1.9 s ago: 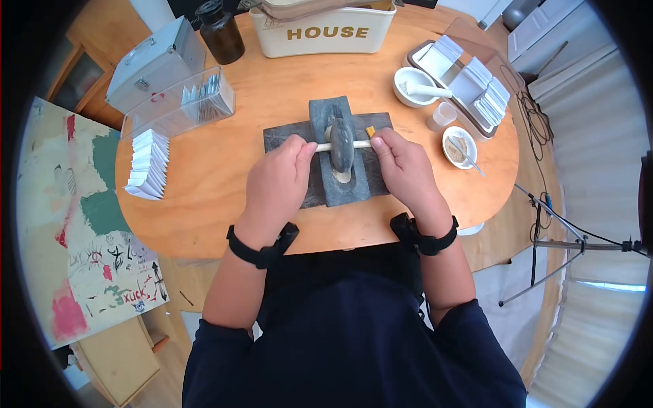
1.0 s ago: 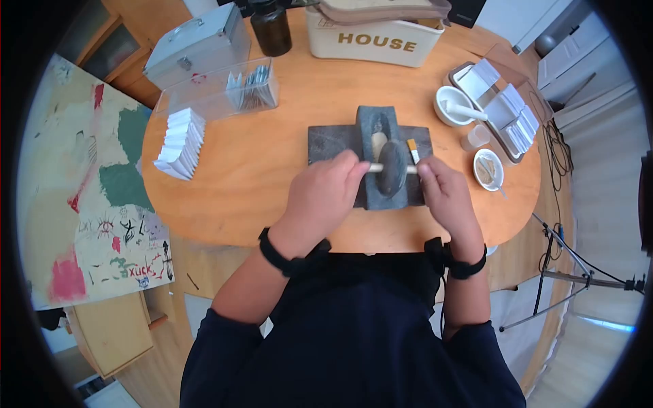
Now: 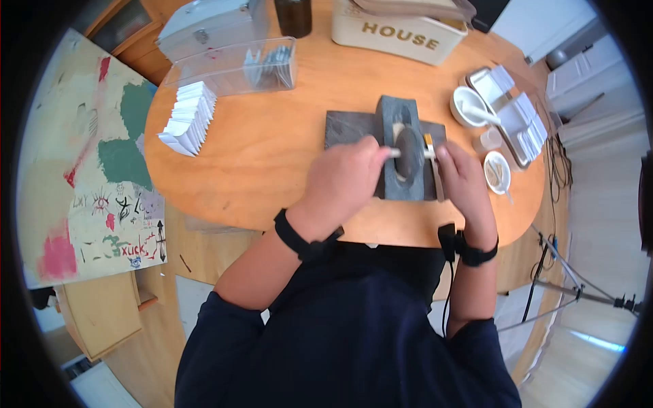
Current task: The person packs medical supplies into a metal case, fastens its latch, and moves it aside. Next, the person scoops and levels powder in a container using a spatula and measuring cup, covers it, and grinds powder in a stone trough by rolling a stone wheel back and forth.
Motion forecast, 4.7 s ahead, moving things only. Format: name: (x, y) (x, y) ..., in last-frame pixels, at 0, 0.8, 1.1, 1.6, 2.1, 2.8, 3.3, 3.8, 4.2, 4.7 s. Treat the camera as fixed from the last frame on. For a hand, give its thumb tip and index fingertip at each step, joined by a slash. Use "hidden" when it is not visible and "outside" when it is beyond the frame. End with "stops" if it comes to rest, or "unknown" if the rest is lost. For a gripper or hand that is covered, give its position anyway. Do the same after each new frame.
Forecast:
stone grinding wheel with wooden axle: (408, 153) (407, 143) (407, 140) (406, 159) (407, 146) (406, 155) (405, 140) (407, 151) (404, 136) (407, 152)
left hand: (386, 147)/(368, 157) (380, 139)/(364, 145) (380, 135)/(363, 145) (377, 147)/(360, 156) (379, 138)/(361, 149) (379, 142)/(361, 153) (378, 136)/(360, 146) (381, 141)/(362, 153) (376, 130)/(359, 141) (379, 141)/(361, 152)
right hand: (438, 145)/(438, 155) (436, 147)/(431, 151) (437, 145)/(430, 147) (437, 156)/(429, 162) (436, 146)/(428, 152) (436, 151)/(429, 157) (434, 141)/(427, 149) (435, 148)/(427, 155) (433, 141)/(426, 149) (434, 150)/(428, 156)

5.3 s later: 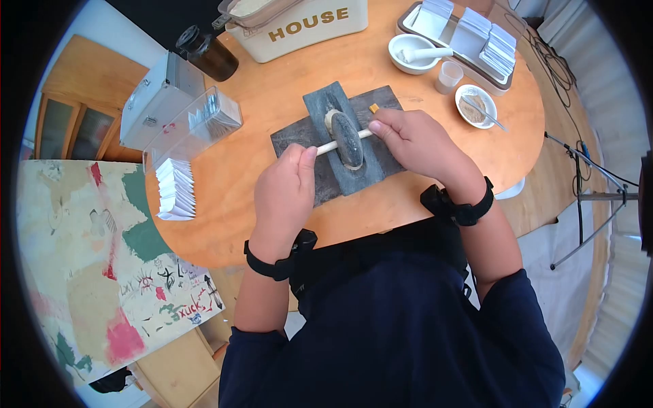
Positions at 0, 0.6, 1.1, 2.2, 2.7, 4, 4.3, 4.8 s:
stone grinding wheel with wooden axle: (346, 140) (345, 141) (341, 139) (342, 126) (345, 133) (345, 128) (339, 118) (346, 129)
left hand: (311, 147)/(305, 164) (312, 148)/(305, 165) (305, 149)/(305, 156) (312, 136)/(308, 144) (314, 139)/(308, 148) (317, 127)/(311, 141) stops
right hand: (374, 125)/(375, 132) (369, 118)/(373, 125) (369, 121)/(372, 125) (372, 108)/(381, 117) (376, 118)/(387, 125) (380, 114)/(387, 122) (379, 107)/(386, 115) (382, 108)/(388, 116)

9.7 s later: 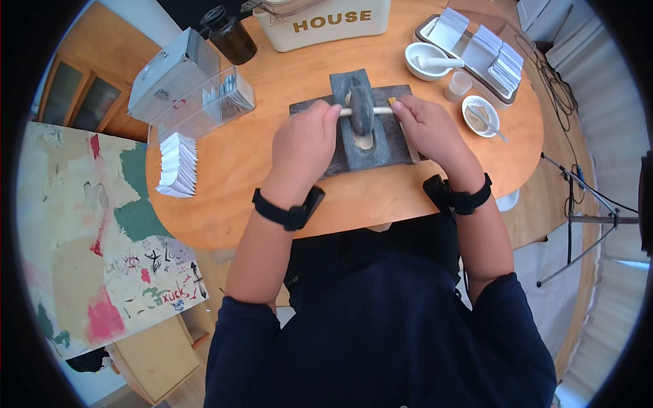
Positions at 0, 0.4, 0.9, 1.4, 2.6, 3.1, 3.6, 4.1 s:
stone grinding wheel with wooden axle: (361, 110) (364, 121) (357, 107) (358, 109) (356, 112) (360, 125) (356, 109) (358, 124)
left hand: (338, 110)/(327, 121) (338, 118)/(329, 132) (331, 112)/(323, 124) (333, 109)/(324, 125) (334, 113)/(327, 130) (331, 124)/(322, 139) (326, 112)/(319, 130) (327, 119)/(319, 138)

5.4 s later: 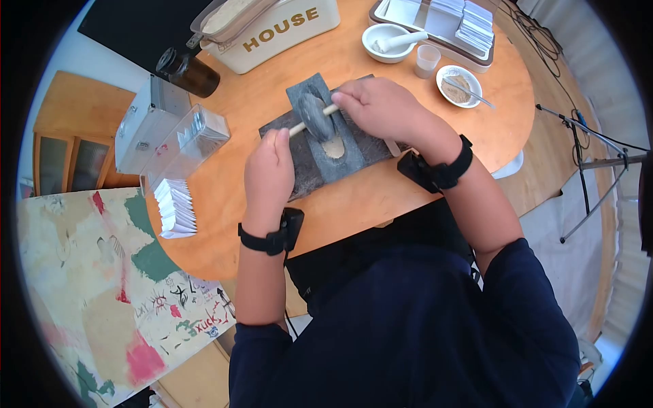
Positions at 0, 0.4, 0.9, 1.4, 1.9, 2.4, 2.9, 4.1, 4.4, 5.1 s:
left hand: (285, 135)/(285, 153) (285, 140)/(284, 157) (282, 136)/(283, 154) (280, 140)/(281, 160) (280, 142)/(281, 161) (280, 129)/(278, 151) (287, 107)/(280, 129) (295, 124)/(289, 143) (294, 127)/(291, 146) (297, 120)/(295, 132)
right hand: (338, 102)/(345, 113) (338, 102)/(342, 113) (332, 97)/(339, 108) (330, 103)/(336, 115) (330, 106)/(336, 117) (334, 94)/(342, 104) (349, 97)/(357, 111) (354, 100)/(368, 113) (356, 101)/(372, 114) (359, 95)/(372, 106)

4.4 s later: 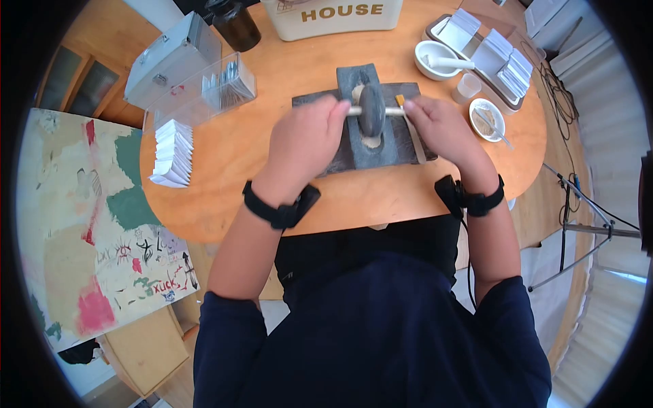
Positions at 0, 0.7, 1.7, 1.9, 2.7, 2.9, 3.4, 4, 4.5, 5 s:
stone grinding wheel with wooden axle: (371, 110) (366, 99) (367, 103) (371, 116) (365, 108) (367, 115) (365, 99) (364, 111) (362, 103) (362, 104)
left hand: (344, 104)/(330, 122) (348, 99)/(337, 111) (352, 105)/(340, 116) (352, 110)/(339, 122) (343, 111)/(331, 128) (341, 110)/(328, 126) (338, 103)/(326, 118) (333, 112)/(323, 128) (333, 104)/(335, 124) (328, 100)/(333, 120)
right hand: (405, 101)/(413, 118) (409, 97)/(414, 112) (411, 100)/(415, 115) (411, 104)/(414, 116) (407, 95)/(407, 110) (406, 97)/(404, 107) (404, 94)/(401, 103) (401, 99)/(401, 113) (451, 130)/(451, 137) (508, 142)/(502, 154)

